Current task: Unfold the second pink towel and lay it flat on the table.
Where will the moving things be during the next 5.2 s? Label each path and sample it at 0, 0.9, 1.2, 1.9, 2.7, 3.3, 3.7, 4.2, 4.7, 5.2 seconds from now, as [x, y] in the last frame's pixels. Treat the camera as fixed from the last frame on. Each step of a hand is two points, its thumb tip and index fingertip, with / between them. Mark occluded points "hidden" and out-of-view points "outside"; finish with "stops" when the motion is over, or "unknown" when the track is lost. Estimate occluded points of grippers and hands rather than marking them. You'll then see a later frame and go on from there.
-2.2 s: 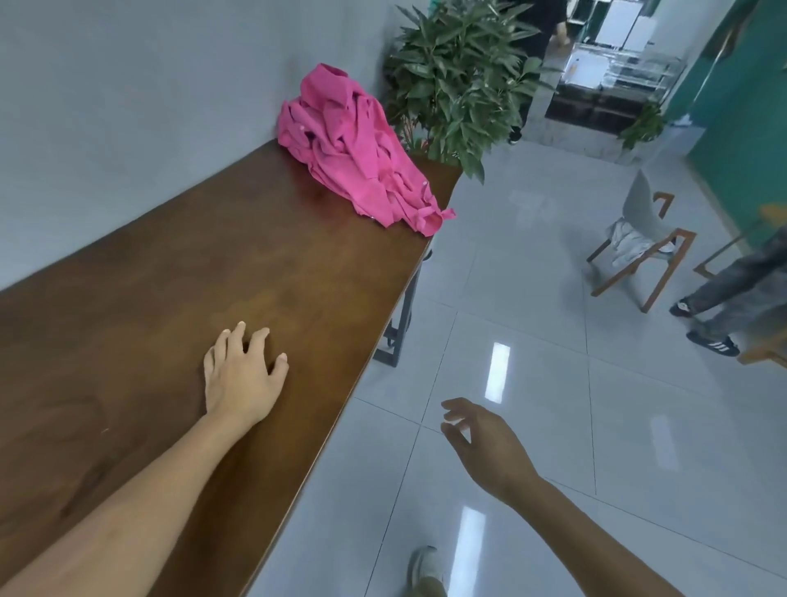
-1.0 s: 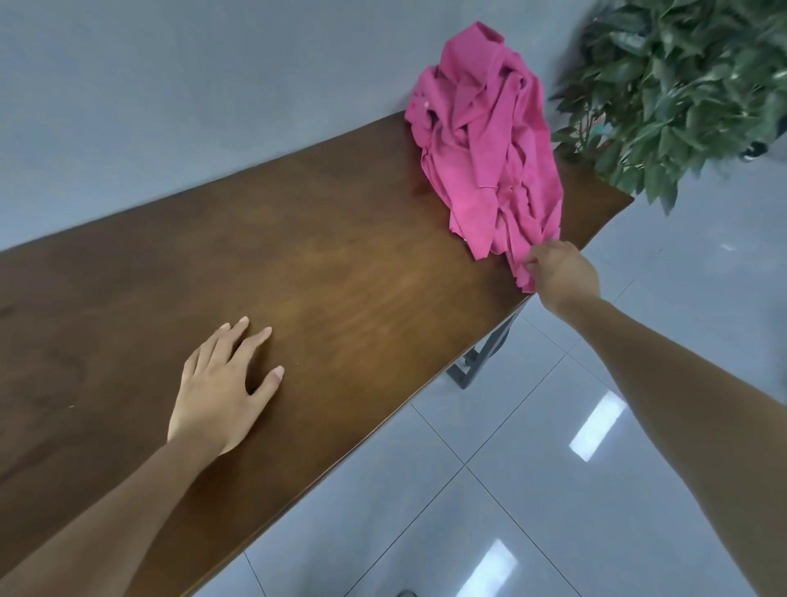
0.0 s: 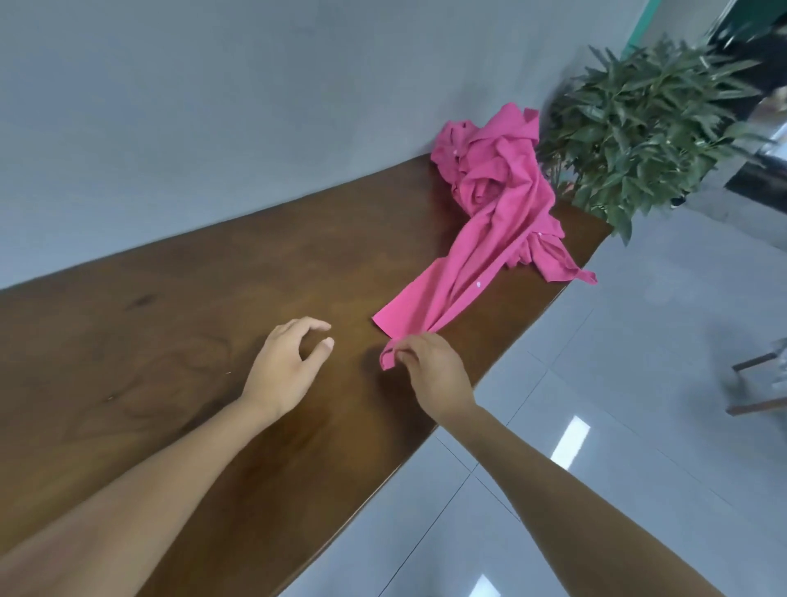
pink towel: [498, 222] [485, 227] [485, 230] [483, 217] [410, 277] [403, 335] [407, 355] [433, 433] [404, 552] outside
left hand: [327, 339]/[331, 332] [430, 337]/[425, 319] [430, 324]/[434, 327] [399, 338]/[404, 344] [81, 528]/[90, 535] outside outside outside unknown
right hand: [403, 351]/[391, 352] [507, 318]/[494, 299] [525, 295]/[512, 276] [491, 275]/[482, 259] [364, 347]/[366, 345] [403, 417]/[383, 424] [446, 453]/[429, 464] [521, 567]/[522, 583] outside outside

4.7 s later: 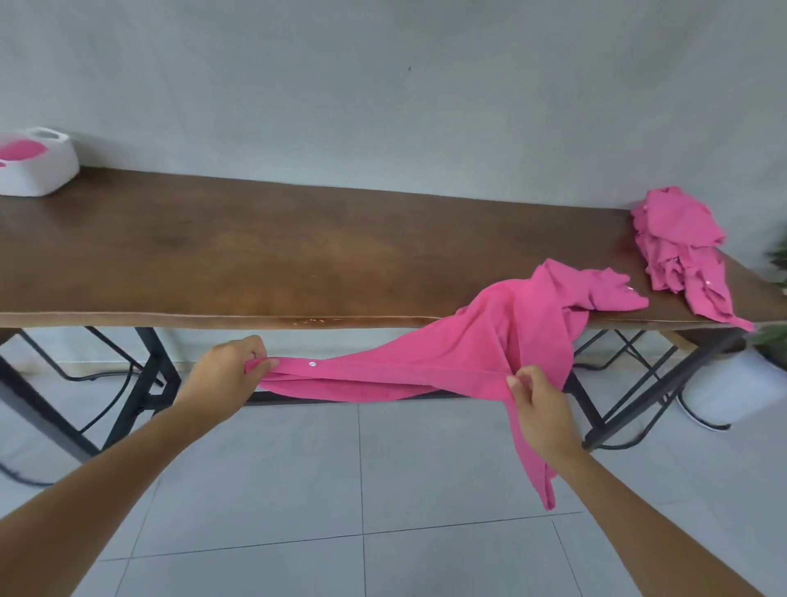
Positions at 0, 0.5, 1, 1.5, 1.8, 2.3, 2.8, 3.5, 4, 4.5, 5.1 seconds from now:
pink towel: [492, 345] [355, 466] [212, 538] [129, 504] [169, 475] [241, 394] [293, 336] [283, 315] [280, 300] [292, 275] [303, 243]
left hand: [273, 362]/[256, 373] [68, 394]/[38, 413] outside outside outside [77, 303]/[51, 311] [146, 291]/[114, 295] [176, 260]/[160, 265] [199, 226]/[187, 232] [220, 202]/[207, 208] [241, 180]/[228, 184]
right hand: [513, 379]/[517, 388] [367, 417]/[401, 445] [321, 437]/[373, 458] [301, 432]/[354, 438] [343, 416]/[362, 425] [376, 324]/[394, 342] [398, 277]/[410, 285] [379, 257]/[383, 261] [377, 232]/[381, 236] [380, 214]/[385, 218] [383, 192]/[388, 198]

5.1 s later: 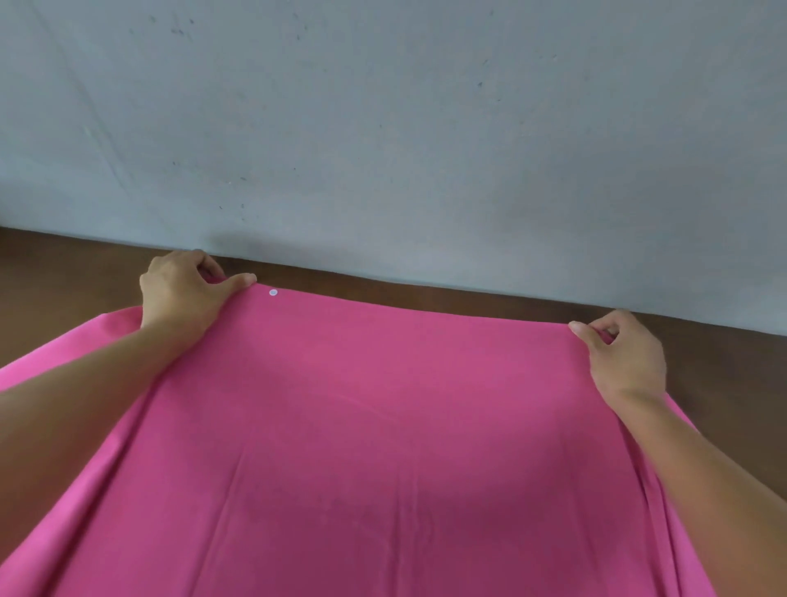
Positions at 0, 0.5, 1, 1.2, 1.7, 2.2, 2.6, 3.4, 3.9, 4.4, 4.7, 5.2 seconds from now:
pink towel: [381, 455] [390, 418] [404, 477] [395, 555] [395, 555] [395, 555] outside outside outside outside outside outside
left hand: [253, 276]/[221, 286] [263, 256]/[224, 266] [242, 277]/[209, 266] [246, 323]/[213, 300] [77, 590]/[84, 509] outside outside outside outside outside unknown
right hand: [577, 322]/[587, 336] [564, 292]/[579, 304] [577, 321]/[597, 318] [569, 350]/[584, 330] [394, 489]/[410, 437] outside outside outside outside outside outside outside

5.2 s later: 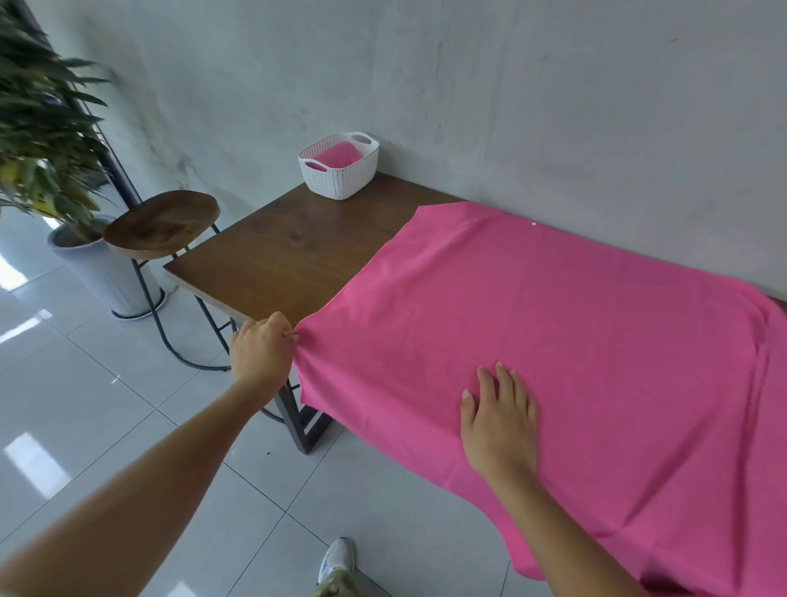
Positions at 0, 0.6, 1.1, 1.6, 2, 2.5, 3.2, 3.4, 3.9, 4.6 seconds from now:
pink towel: [559, 375] [564, 366] [528, 346] [522, 349] [525, 356] [527, 356] [533, 363] [532, 358] [530, 348] [533, 376]
left hand: [286, 333]/[288, 339] [365, 291]/[359, 288] [423, 226]/[420, 212] [426, 209]/[434, 208] [443, 243]/[453, 242] [466, 224]/[455, 212] [487, 216]/[484, 215] [480, 199]/[483, 202] [468, 158]/[474, 159] [487, 244]/[482, 229]
right hand: [470, 394]/[485, 377] [480, 376]/[490, 367] [511, 321]/[522, 311] stops

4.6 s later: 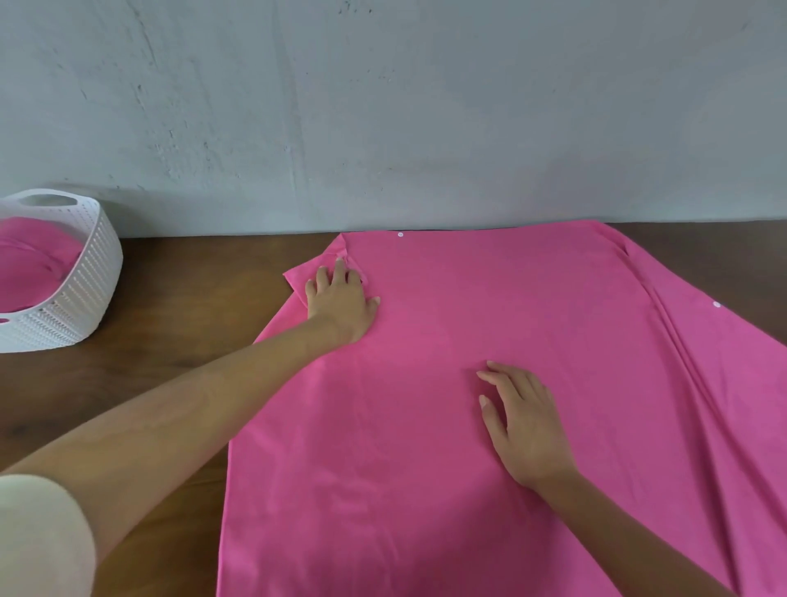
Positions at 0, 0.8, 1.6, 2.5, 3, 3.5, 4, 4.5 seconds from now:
pink towel: [492, 412] [491, 409] [491, 414] [489, 416] [489, 416] [489, 416] [505, 412] [506, 399]
left hand: [376, 296]/[351, 272] [319, 269]/[290, 288] [328, 282]/[290, 255] [465, 366]/[424, 333] [719, 511]/[664, 446] [766, 547]/[689, 469] [756, 541]/[688, 470] [745, 536]/[684, 473]
right hand: [488, 400]/[481, 377] [487, 401]/[483, 378] [489, 400]/[482, 374] [556, 455]/[542, 414] [785, 565]/[758, 518] outside outside outside

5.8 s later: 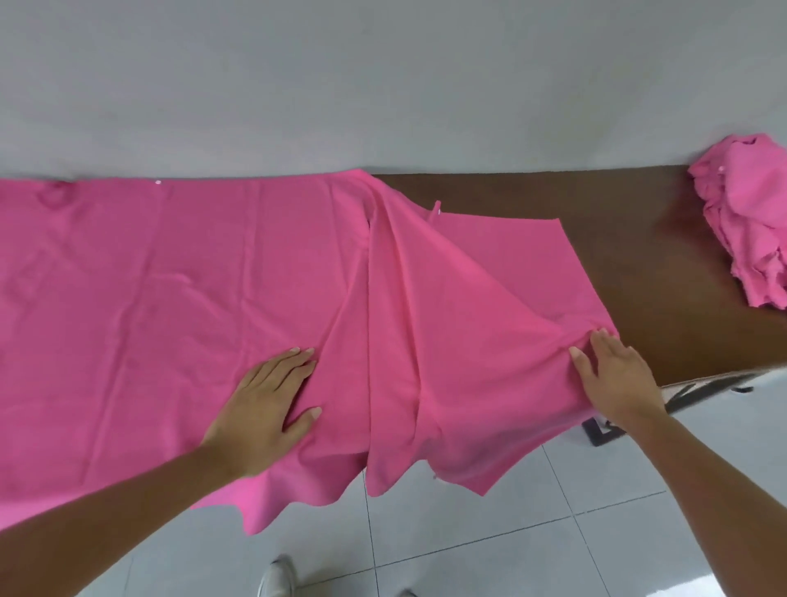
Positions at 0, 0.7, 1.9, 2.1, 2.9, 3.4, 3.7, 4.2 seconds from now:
pink towel: [289, 338] [302, 340] [325, 335] [327, 331] [350, 334] [356, 328] stops
left hand: [318, 408]/[313, 362] [320, 407]/[315, 360] [320, 404]/[317, 360] [322, 405]/[317, 359] [321, 406]/[316, 359] [326, 415]/[315, 360] [329, 406]/[316, 364] [492, 388]/[492, 354]
right hand: [575, 346]/[595, 338] [550, 403]/[573, 366] [521, 400]/[543, 363] [543, 400]/[560, 359] [574, 336]/[598, 312] [558, 380]/[576, 339] [565, 378]/[579, 336] [566, 375]/[582, 334]

